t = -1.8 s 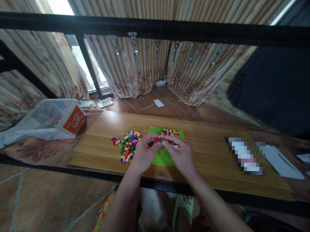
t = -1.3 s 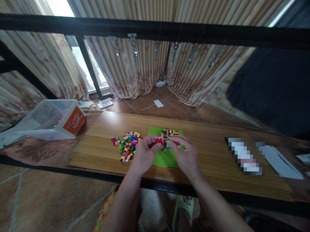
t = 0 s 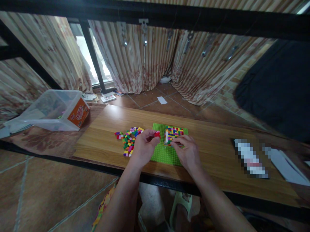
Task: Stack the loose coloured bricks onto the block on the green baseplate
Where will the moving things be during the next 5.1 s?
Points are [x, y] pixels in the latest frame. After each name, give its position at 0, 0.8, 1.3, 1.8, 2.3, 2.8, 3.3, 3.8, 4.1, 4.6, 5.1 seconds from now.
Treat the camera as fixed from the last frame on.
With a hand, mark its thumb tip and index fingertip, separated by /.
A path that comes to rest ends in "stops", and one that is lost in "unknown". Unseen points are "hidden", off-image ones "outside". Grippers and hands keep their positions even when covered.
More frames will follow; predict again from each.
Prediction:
red brick: [157, 134] [160, 135] [171, 141] [166, 138] [161, 134] [157, 133] [158, 135] [158, 136] [158, 137] [162, 144] [162, 142]
red brick: hidden hidden [172, 138] [175, 143] [183, 138] [174, 139] [173, 139] hidden hidden hidden hidden
left hand: [161, 138]/[159, 136] [164, 138]/[162, 136] [172, 139]/[173, 139] [183, 147]/[179, 145] [166, 136]/[165, 135] [160, 135]/[159, 134] [163, 138]/[161, 136] [162, 139]/[162, 138] [161, 140]/[162, 139] [164, 147]/[169, 143] [164, 145]/[166, 140]
right hand: [172, 141]/[171, 144] [171, 143]/[169, 146] [178, 140]/[174, 137] [178, 142]/[175, 143] [183, 137]/[181, 137] [175, 140]/[172, 141] [175, 139]/[172, 140] [170, 141]/[166, 143] [169, 140]/[167, 142] [170, 143]/[165, 143] [177, 140]/[172, 135]

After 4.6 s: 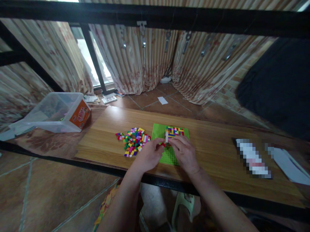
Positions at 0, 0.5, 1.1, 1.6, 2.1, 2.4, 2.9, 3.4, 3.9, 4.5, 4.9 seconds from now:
red brick: [163, 144] [163, 142] [172, 150] [179, 147] [173, 140] hidden hidden hidden hidden hidden hidden
left hand: [165, 147]/[169, 143] [164, 145]/[166, 140] [173, 152]/[175, 142] [169, 149]/[171, 140] [165, 145]/[165, 139] [166, 146]/[166, 140] [160, 140]/[160, 136] [116, 122]/[117, 122] [105, 127]/[104, 125] [98, 128]/[97, 127] [95, 128]/[95, 127]
right hand: [170, 143]/[165, 143] [177, 140]/[172, 135] [172, 153]/[168, 152] [180, 149]/[177, 148] [175, 142]/[172, 141] [174, 143]/[172, 141] [176, 144]/[173, 140] [161, 155]/[154, 153] [150, 147]/[146, 144] [133, 140]/[133, 137] [125, 136]/[125, 133]

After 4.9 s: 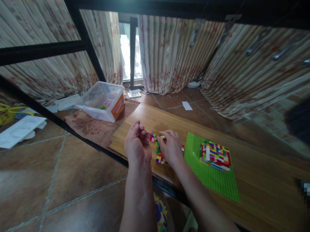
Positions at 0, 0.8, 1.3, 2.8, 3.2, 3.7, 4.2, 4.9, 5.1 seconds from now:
small red brick: hidden [209, 144] [230, 162] [228, 160] [222, 159] [225, 158] [223, 157] hidden hidden
small purple brick: hidden [205, 147] [229, 166] [205, 153] [204, 153] [204, 152] [204, 153] [225, 161] [230, 163]
small red brick: hidden [201, 146] hidden hidden hidden hidden hidden [221, 162] [225, 164]
left hand: [139, 124]/[138, 123] [211, 153]/[205, 149] [233, 172]/[231, 173] [208, 157]/[208, 159] [206, 156]/[206, 158] [205, 156]/[207, 159] [204, 156]/[206, 160] [228, 168]/[225, 163] [231, 171]/[229, 172]
right hand: [158, 137]/[158, 134] [206, 150]/[201, 148] [236, 169]/[228, 165] [230, 163]/[223, 161] [224, 160]/[220, 159] [229, 160]/[224, 158] [223, 159]/[222, 156] [230, 164]/[223, 162] [234, 167]/[229, 166]

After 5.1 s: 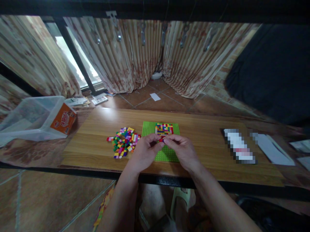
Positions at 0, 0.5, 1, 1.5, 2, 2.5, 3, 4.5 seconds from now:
small purple brick: [163, 138] [174, 136] [167, 138] [169, 138] hidden hidden hidden hidden
small red brick: [161, 140] [153, 137] [153, 137] [152, 137] [152, 137] [155, 138] [162, 137] hidden
left hand: [165, 144]/[165, 145] [156, 140]/[156, 142] [156, 140]/[156, 141] [154, 140]/[155, 141] [154, 140]/[155, 141] [156, 141]/[159, 141] [164, 142]/[162, 138] [157, 137]/[157, 138]
right hand: [164, 140]/[163, 140] [174, 137]/[173, 136] [167, 139]/[164, 140] [170, 138]/[169, 138] [168, 135]/[172, 133] [168, 135]/[172, 131] [164, 139]/[162, 140] [170, 137]/[169, 139]

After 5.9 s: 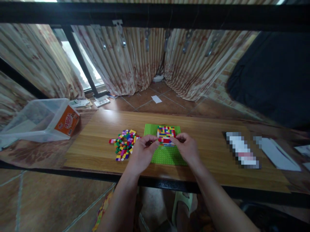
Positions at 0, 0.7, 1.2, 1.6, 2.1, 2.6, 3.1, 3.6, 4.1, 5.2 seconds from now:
small red brick: [159, 140] [170, 141] [176, 140] [172, 138] [175, 138] [173, 137] hidden hidden hidden hidden
small lime green brick: hidden hidden hidden hidden hidden hidden hidden [168, 142] [180, 141] [176, 140]
left hand: [161, 141]/[161, 143] [170, 146]/[170, 149] [160, 139]/[159, 139] [159, 139]/[159, 139] [159, 140]/[159, 141] [159, 140]/[159, 141] [163, 142]/[163, 142] [170, 144]/[172, 143] [176, 158]/[178, 148] [177, 160]/[173, 144]
right hand: [171, 136]/[174, 140] [170, 142]/[168, 142] [177, 140]/[174, 141] [174, 140]/[172, 141] [176, 139]/[173, 138] [173, 137]/[173, 138] [174, 136]/[175, 137] [170, 145]/[167, 145] [181, 141]/[181, 144] [175, 140]/[176, 143]

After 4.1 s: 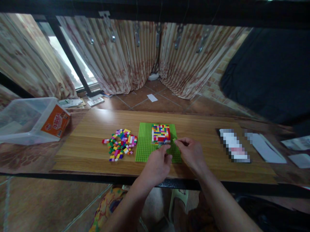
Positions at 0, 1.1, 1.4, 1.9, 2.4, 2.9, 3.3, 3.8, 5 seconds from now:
small dark brick: hidden hidden hidden hidden hidden hidden [147, 146] [168, 141] [166, 139]
left hand: [170, 156]/[173, 147] [172, 159]/[168, 142] [172, 160]/[167, 142] [171, 162]/[167, 145] [142, 154]/[146, 155] [130, 153]/[134, 154] [149, 147]/[151, 147] [168, 147]/[171, 147] [166, 154]/[170, 144]
right hand: [176, 140]/[175, 142] [170, 138]/[171, 142] [170, 136]/[170, 142] [168, 137]/[170, 141] [168, 136]/[171, 142] [176, 133]/[176, 138] [179, 131]/[178, 136] [171, 144]/[167, 143] [169, 140]/[165, 141]

